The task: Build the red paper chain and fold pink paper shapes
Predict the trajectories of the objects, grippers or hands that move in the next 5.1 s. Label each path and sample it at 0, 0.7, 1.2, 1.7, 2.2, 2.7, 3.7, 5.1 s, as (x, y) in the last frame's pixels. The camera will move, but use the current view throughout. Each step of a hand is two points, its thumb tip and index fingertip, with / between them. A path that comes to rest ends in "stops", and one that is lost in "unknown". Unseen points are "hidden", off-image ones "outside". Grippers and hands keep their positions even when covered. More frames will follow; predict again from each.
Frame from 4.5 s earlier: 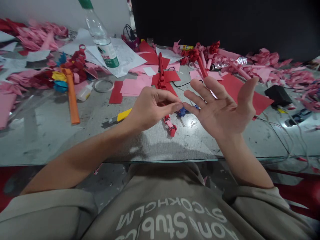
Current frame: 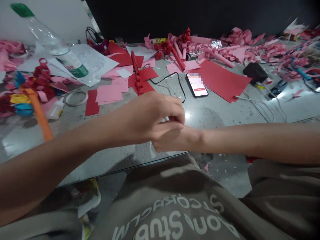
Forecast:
left hand: (179, 122)/(178, 130) (167, 69)/(146, 90) (152, 78)/(148, 76) (144, 75)/(134, 81) (153, 82)/(145, 83) (150, 83)/(150, 83) (131, 68)/(131, 80) (98, 63)/(126, 103)

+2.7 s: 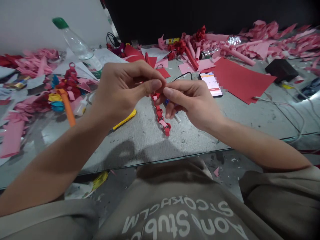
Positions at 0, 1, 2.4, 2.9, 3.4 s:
left hand: (167, 84)/(166, 84) (150, 70)/(148, 81) (123, 66)/(144, 103) (121, 85)/(128, 115) (94, 95)/(154, 87)
right hand: (160, 87)/(157, 99) (164, 92)/(161, 95) (180, 104)/(187, 116) unknown

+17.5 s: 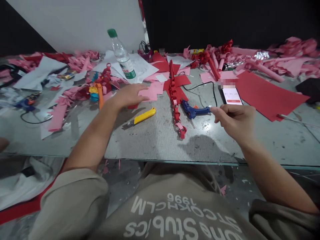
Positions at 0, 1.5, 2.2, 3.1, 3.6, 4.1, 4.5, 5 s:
red and pink paper chain: (174, 100) (174, 100) (174, 100) (174, 100) (174, 100) (173, 92) (173, 87) (173, 87)
pink paper rectangle: (147, 94) (181, 115) (190, 111) (194, 107) (195, 108) (196, 106) (193, 109) (180, 121)
left hand: (149, 100)/(150, 91) (177, 110)/(176, 112) (175, 112)/(175, 117) (173, 111)/(173, 119) (176, 83)/(172, 87) (176, 62)/(172, 59) (184, 67)/(180, 79) (181, 110)/(178, 113)
right hand: (210, 109)/(216, 122) (180, 113)/(179, 110) (190, 103)/(187, 107) (194, 103)/(192, 108) (194, 101)/(193, 106) (195, 100)/(192, 105) (192, 102)/(191, 107) (177, 116)/(175, 117)

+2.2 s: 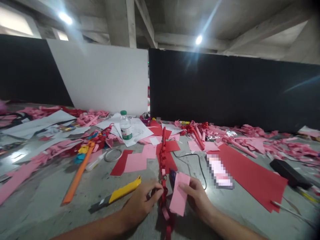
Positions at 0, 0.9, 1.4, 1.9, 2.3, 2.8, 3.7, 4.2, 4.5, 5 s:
red and pink paper chain: (163, 171) (163, 171) (163, 171) (165, 156) stops
pink paper rectangle: (180, 193) (184, 188) (185, 190) (186, 188) (183, 191) (168, 210) (172, 210) (172, 210) (172, 213) (170, 217)
left hand: (163, 190)/(163, 197) (162, 189)/(161, 199) (167, 152)/(164, 155) (169, 131)/(166, 128) (174, 144)/(171, 151) (170, 193)/(167, 193) (171, 196)/(170, 194) (172, 197)/(170, 196) (172, 195)/(169, 197) (171, 197)/(169, 199)
right hand: (179, 182)/(177, 183) (184, 181)/(183, 183) (184, 179)/(183, 182) (185, 179)/(183, 180) (182, 182)/(181, 184) (164, 203)/(163, 197) (168, 199)/(167, 199) (168, 200)/(168, 200) (170, 198)/(166, 199) (174, 193)/(173, 206)

